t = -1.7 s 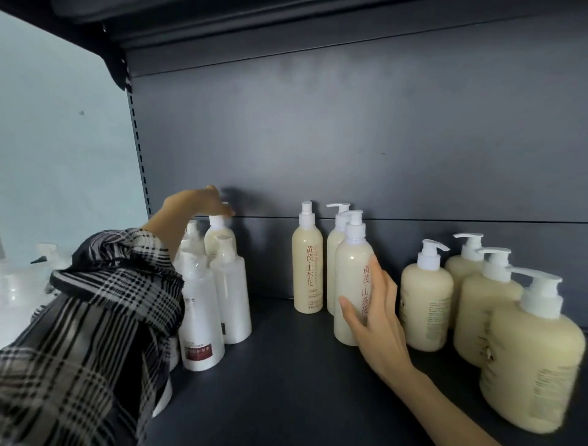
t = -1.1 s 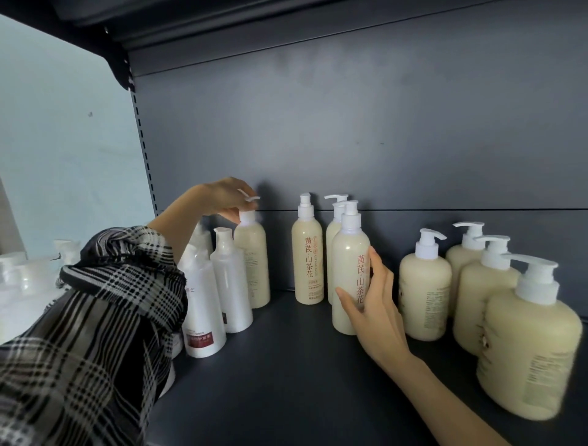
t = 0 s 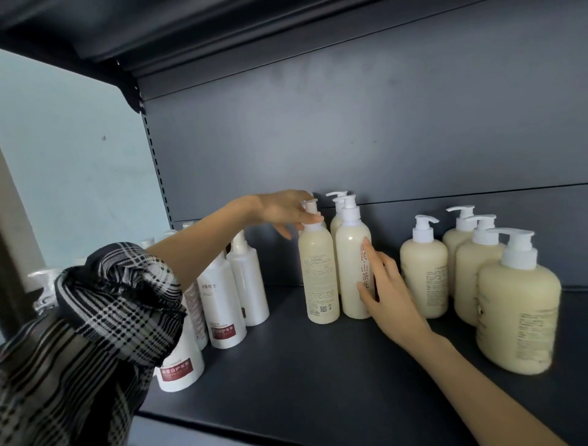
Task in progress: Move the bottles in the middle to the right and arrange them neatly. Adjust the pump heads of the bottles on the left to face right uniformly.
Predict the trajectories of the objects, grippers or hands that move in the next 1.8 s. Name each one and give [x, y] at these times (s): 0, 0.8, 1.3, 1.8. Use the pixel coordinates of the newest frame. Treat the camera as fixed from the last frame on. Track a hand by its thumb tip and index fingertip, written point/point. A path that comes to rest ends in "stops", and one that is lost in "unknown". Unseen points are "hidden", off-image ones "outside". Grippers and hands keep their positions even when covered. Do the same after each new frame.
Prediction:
left hand: [321, 219]/[315, 201] [101, 238]/[108, 220] [29, 245]/[48, 232] [67, 239]/[88, 230]
right hand: [359, 282]/[368, 236] [276, 255]/[288, 227] [216, 218]/[234, 203] [209, 216]/[218, 219]

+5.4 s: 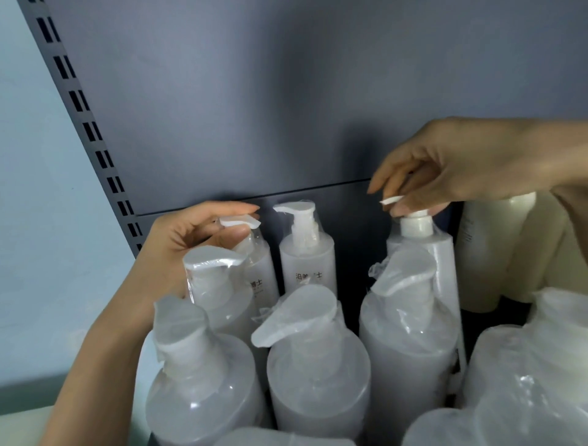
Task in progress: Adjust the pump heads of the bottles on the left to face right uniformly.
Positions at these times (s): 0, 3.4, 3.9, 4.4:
white pump bottle: [223, 308] [270, 319] stops
white pump bottle: [318, 382] hidden [332, 331] [330, 335]

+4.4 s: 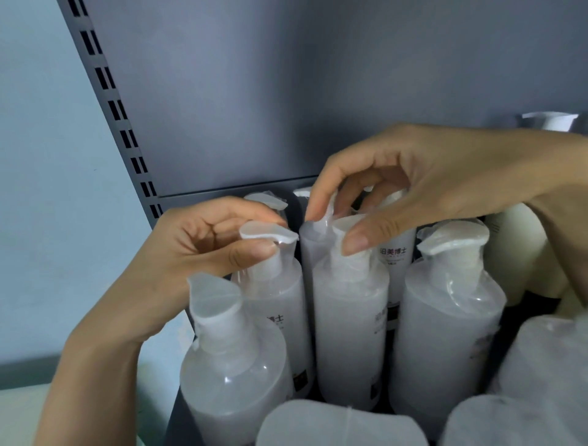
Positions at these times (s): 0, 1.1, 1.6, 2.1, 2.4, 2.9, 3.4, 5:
white pump bottle: [280, 308] [286, 318] [299, 321] [302, 324] [298, 323] [297, 322] [293, 318] [288, 293]
white pump bottle: [350, 322] [353, 317] [353, 317] [353, 317] [353, 317] [353, 317] [355, 317] [385, 348]
white pump bottle: [447, 336] [447, 336] [448, 322] [448, 305] [447, 303] outside stops
right hand: [347, 253]/[310, 227] [471, 212]/[388, 217] unknown

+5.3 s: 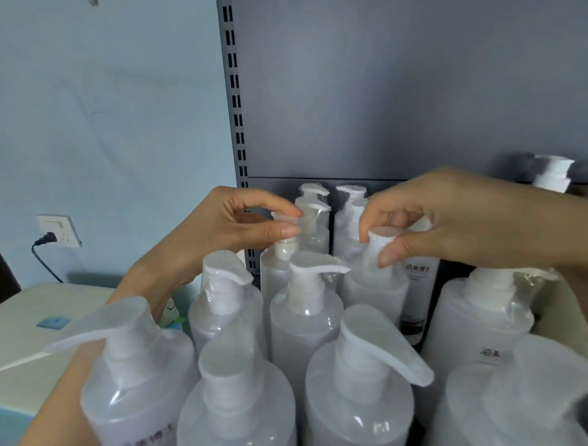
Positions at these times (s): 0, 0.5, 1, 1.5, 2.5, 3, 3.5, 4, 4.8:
white pump bottle: [375, 292] [373, 296] [377, 298] [375, 297] [351, 283] [345, 283] [345, 283] [345, 283] [361, 292]
white pump bottle: [478, 336] [478, 336] [478, 336] [478, 336] [478, 336] [467, 331] [455, 326] [444, 320] [444, 320]
right hand: [372, 271]/[362, 247] [381, 291]/[346, 253] [386, 277]/[365, 246] [357, 247]/[350, 228] [380, 273]/[342, 221] unknown

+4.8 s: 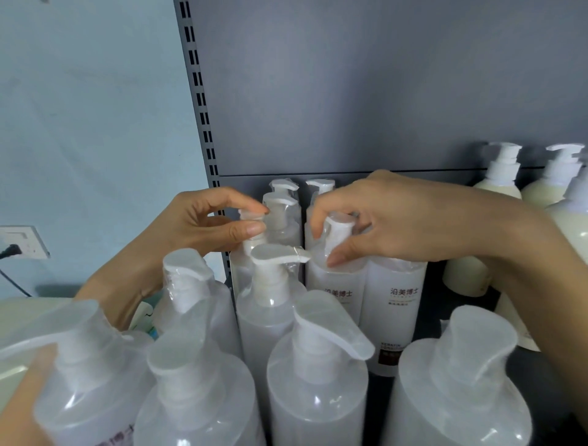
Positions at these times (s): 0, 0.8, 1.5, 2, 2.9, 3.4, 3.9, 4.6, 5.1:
white pump bottle: [244, 269] [250, 235] [246, 259] [235, 267] [247, 268] [255, 266] [259, 260] [258, 263] [251, 266]
white pump bottle: [336, 283] [338, 278] [338, 278] [338, 278] [339, 280] [338, 274] [329, 272] [318, 274] [318, 274]
white pump bottle: [392, 303] [392, 303] [392, 303] [392, 303] [392, 303] [392, 303] [392, 303] [400, 292] [385, 286]
left hand: [262, 230]/[273, 215] [244, 175]/[260, 158] [267, 215]/[273, 201] [244, 236]/[257, 218] [256, 243]/[285, 219] [278, 246]/[296, 224] [272, 245]/[296, 222] [266, 254]/[288, 212] [259, 244]/[277, 217]
right hand: [315, 264]/[310, 236] [312, 243]/[288, 217] [342, 251]/[307, 226] [342, 248]/[304, 226] [347, 248]/[309, 230] [345, 291]/[305, 225] [320, 293]/[301, 227] [419, 298]/[412, 235] [388, 334]/[395, 255]

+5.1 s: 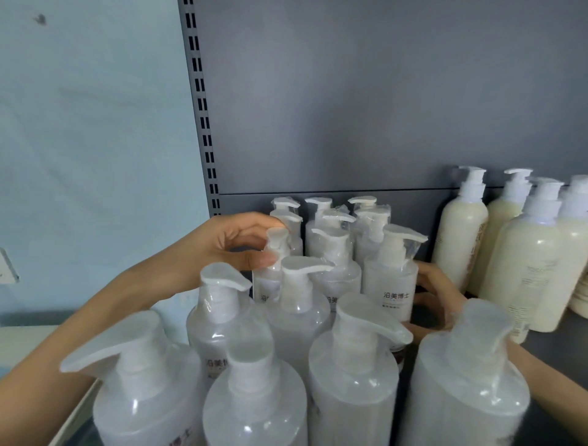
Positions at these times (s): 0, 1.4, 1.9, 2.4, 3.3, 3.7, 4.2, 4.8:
white pump bottle: [390, 292] [404, 300] stops
white pump bottle: [223, 331] [223, 331] [219, 339] [235, 318] [289, 337] [289, 340] [288, 338] [282, 333]
white pump bottle: [296, 326] [296, 326] [306, 328] [313, 311] [377, 314] [401, 331] [400, 330] [369, 310]
left hand: [276, 258]/[293, 233] [196, 213]/[224, 195] [217, 297]/[254, 269] [246, 276]/[269, 261] [301, 292]/[320, 273] [302, 302]/[320, 276] [300, 300]/[319, 277] [286, 291]/[307, 272]
right hand: [394, 335]/[394, 264] [354, 201]/[337, 200] [299, 294]/[270, 284] [312, 257]/[293, 246] [403, 336]/[337, 298] [357, 293]/[359, 272] [385, 307]/[335, 281] [365, 292]/[347, 271]

